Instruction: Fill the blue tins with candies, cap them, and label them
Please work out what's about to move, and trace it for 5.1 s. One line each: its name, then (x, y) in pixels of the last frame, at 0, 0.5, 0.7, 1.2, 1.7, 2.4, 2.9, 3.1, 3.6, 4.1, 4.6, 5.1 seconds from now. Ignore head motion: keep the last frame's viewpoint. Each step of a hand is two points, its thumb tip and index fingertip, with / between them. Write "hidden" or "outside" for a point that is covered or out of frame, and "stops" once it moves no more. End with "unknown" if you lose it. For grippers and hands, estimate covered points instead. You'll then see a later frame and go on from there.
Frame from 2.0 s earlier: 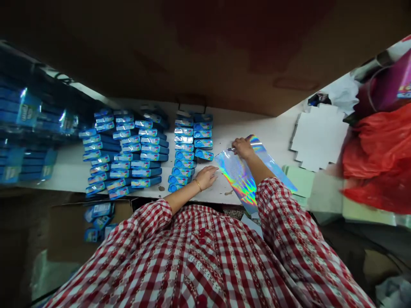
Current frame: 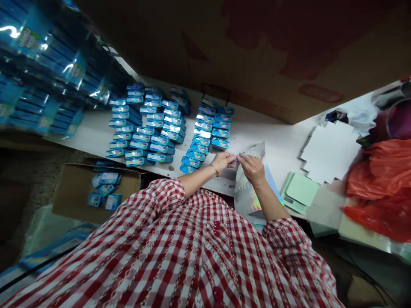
holographic sticker sheet: (253, 184) (247, 182) (240, 173) (241, 173) (241, 173) (241, 173) (245, 175) (245, 175) (246, 175) (246, 176) (244, 173) (244, 173)
holographic label strip: hidden (227, 157) (229, 162) (199, 151) (195, 140) (200, 139) stops
holographic label strip: hidden hidden hidden hidden hidden hidden hidden hidden hidden hidden (224, 160) (194, 150)
left hand: (239, 156)/(235, 160) (227, 152)/(226, 155) (220, 148)/(221, 148) (192, 142)/(197, 147) (190, 137)/(192, 141) (193, 140)/(195, 138) (217, 171)/(218, 162) (216, 167)/(216, 156) (217, 159)/(219, 158) (220, 159)/(223, 158) (211, 149)/(217, 153) (187, 147)/(188, 139)
right hand: (241, 162)/(235, 158) (233, 161)/(230, 160) (234, 163)/(234, 164) (204, 149)/(208, 151) unknown

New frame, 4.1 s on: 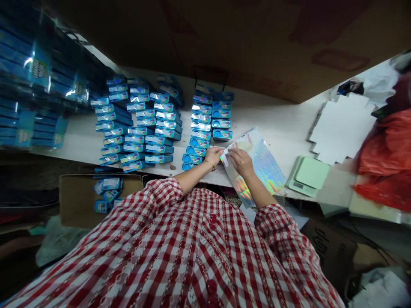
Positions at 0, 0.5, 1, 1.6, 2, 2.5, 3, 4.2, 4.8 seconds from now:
holographic label strip: hidden (229, 154) (195, 145) (200, 142) stops
holographic label strip: hidden hidden hidden hidden hidden hidden hidden (206, 159) (196, 150)
left hand: (223, 151)/(226, 150) (214, 143)/(220, 146) (186, 143)/(186, 134) (192, 141)/(192, 137) (198, 149)/(202, 146) (223, 152)/(225, 150) (227, 150)/(228, 151) (199, 156)/(198, 151) (188, 148)/(187, 141)
right hand: (230, 156)/(228, 156) (232, 155)/(234, 157) (199, 143)/(202, 147) (204, 143)/(205, 142) (221, 151)/(216, 144) (233, 149)/(228, 147) (232, 153)/(227, 149) (212, 157)/(213, 158) (200, 150)/(201, 152)

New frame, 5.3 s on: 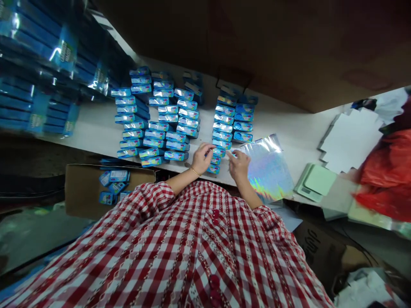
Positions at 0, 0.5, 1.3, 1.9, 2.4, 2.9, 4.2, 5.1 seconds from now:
holographic label strip: hidden hidden (258, 164) (209, 164) (209, 158) stops
left hand: (213, 152)/(217, 149) (243, 152)/(242, 150) (249, 151)/(250, 154) (204, 162)/(204, 155) (201, 155)/(203, 150) (207, 153)/(210, 150) (246, 150)/(247, 152) (245, 151)/(247, 151)
right hand: (235, 159)/(229, 151) (250, 150)/(246, 145) (267, 168)/(266, 170) (219, 163)/(218, 165) (214, 158)/(214, 161) (223, 166)/(218, 160) (252, 154)/(247, 149) (269, 165)/(266, 164)

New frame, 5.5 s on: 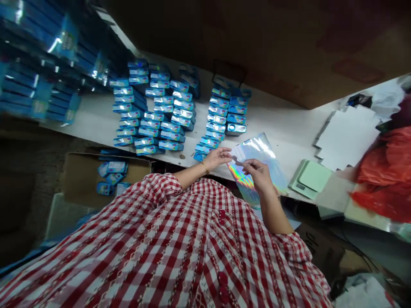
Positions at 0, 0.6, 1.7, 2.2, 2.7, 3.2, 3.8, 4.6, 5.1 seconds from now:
row of blue tins: (216, 122) (216, 122) (216, 122) (215, 124) (208, 120) (198, 123) (198, 118) stops
holographic label strip: (238, 163) (196, 158) (204, 158) hidden hidden hidden hidden hidden hidden
left hand: (232, 159)/(232, 152) (189, 155)/(185, 151) (198, 157)/(202, 153) (217, 143)/(221, 130) (219, 117)/(222, 104) (214, 102)/(219, 93) (239, 133)/(238, 129) (240, 146)/(240, 147) (240, 146)/(240, 147)
right hand: (243, 163)/(243, 165) (203, 159)/(204, 163) (203, 162)/(204, 149) (217, 145)/(218, 139) (216, 138)/(221, 133) (203, 127)/(209, 117) (249, 149)/(246, 145) (244, 147)/(241, 143) (254, 152)/(251, 152)

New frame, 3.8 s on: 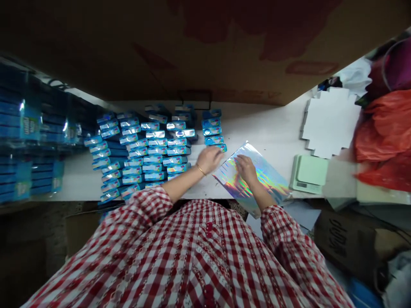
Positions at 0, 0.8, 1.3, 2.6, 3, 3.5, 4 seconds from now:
holographic sticker sheet: (252, 178) (253, 177) (250, 176) (239, 182) stops
holographic label strip: hidden hidden (240, 161) (213, 148) stops
left hand: (220, 153)/(219, 148) (228, 161)/(228, 162) (228, 161)/(228, 162) (206, 152)/(204, 147) (208, 150)/(205, 147) (205, 151)/(203, 147) (205, 153)/(206, 147)
right hand: (237, 163)/(233, 159) (232, 162)/(228, 158) (241, 167)/(240, 166) (213, 149)/(223, 150) (218, 147)/(222, 148) (216, 146)/(221, 148) (220, 152)/(216, 147)

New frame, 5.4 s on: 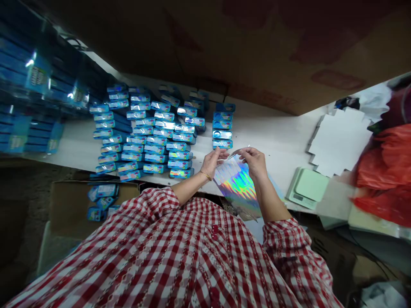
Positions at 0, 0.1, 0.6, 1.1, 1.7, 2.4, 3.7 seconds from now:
holographic label strip: (233, 154) (227, 147) (218, 134) (218, 134) (222, 134) stops
left hand: (218, 147)/(226, 151) (216, 142)/(220, 145) (211, 133)/(209, 127) (211, 132)/(211, 127) (212, 150)/(216, 148) (229, 162)/(229, 163) (234, 161)/(233, 163)
right hand: (240, 150)/(240, 152) (234, 146)/(235, 147) (226, 133)/(225, 134) (226, 132)/(223, 134) (252, 151)/(246, 143) (238, 160)/(234, 154) (238, 163)/(235, 160)

